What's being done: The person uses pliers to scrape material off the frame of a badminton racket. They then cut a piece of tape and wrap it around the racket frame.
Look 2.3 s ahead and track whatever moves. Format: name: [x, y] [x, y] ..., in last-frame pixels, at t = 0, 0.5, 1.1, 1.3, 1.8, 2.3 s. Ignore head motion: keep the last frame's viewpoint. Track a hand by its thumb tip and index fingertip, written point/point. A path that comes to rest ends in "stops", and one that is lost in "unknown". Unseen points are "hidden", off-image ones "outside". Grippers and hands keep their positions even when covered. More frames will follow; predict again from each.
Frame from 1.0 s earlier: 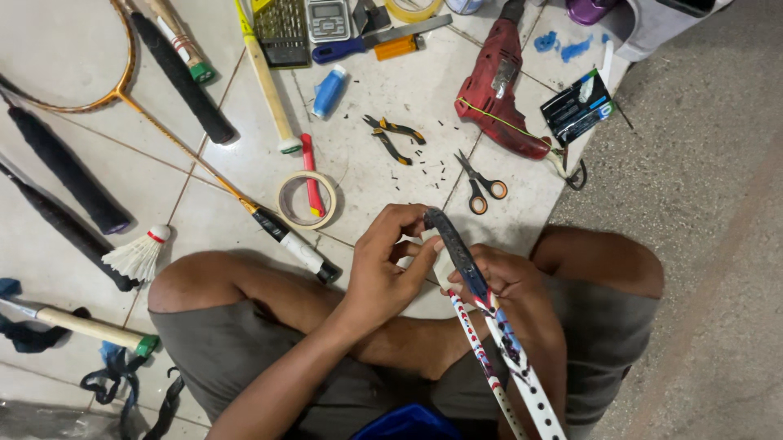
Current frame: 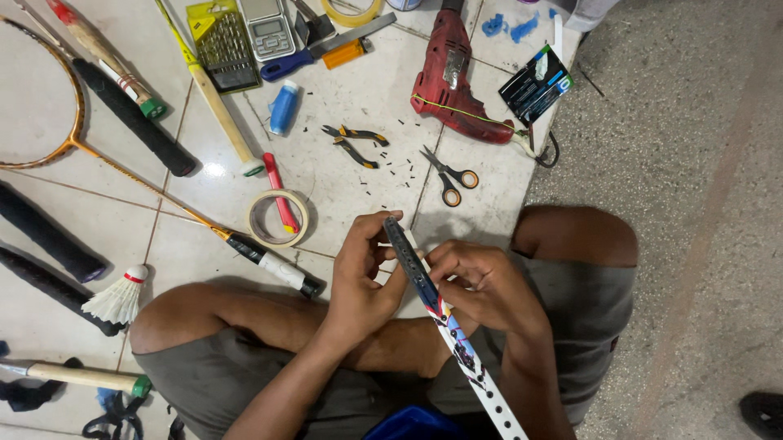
white patterned badminton racket: [445, 320] [441, 321] [460, 316] [458, 318] [454, 317] [456, 296]
strip of masking tape: [415, 247] [414, 246] [407, 259] [405, 262] [398, 248] hidden
left hand: [415, 253]/[399, 218] [419, 257]/[394, 218] [425, 271]/[400, 207] [426, 277]/[403, 218] [411, 260]/[393, 203] [390, 235]/[383, 213]
right hand: [431, 287]/[427, 282] [430, 289]/[429, 284] [450, 284]/[436, 242] [446, 280]/[434, 252] [414, 266]/[411, 267] [403, 272]/[413, 273]

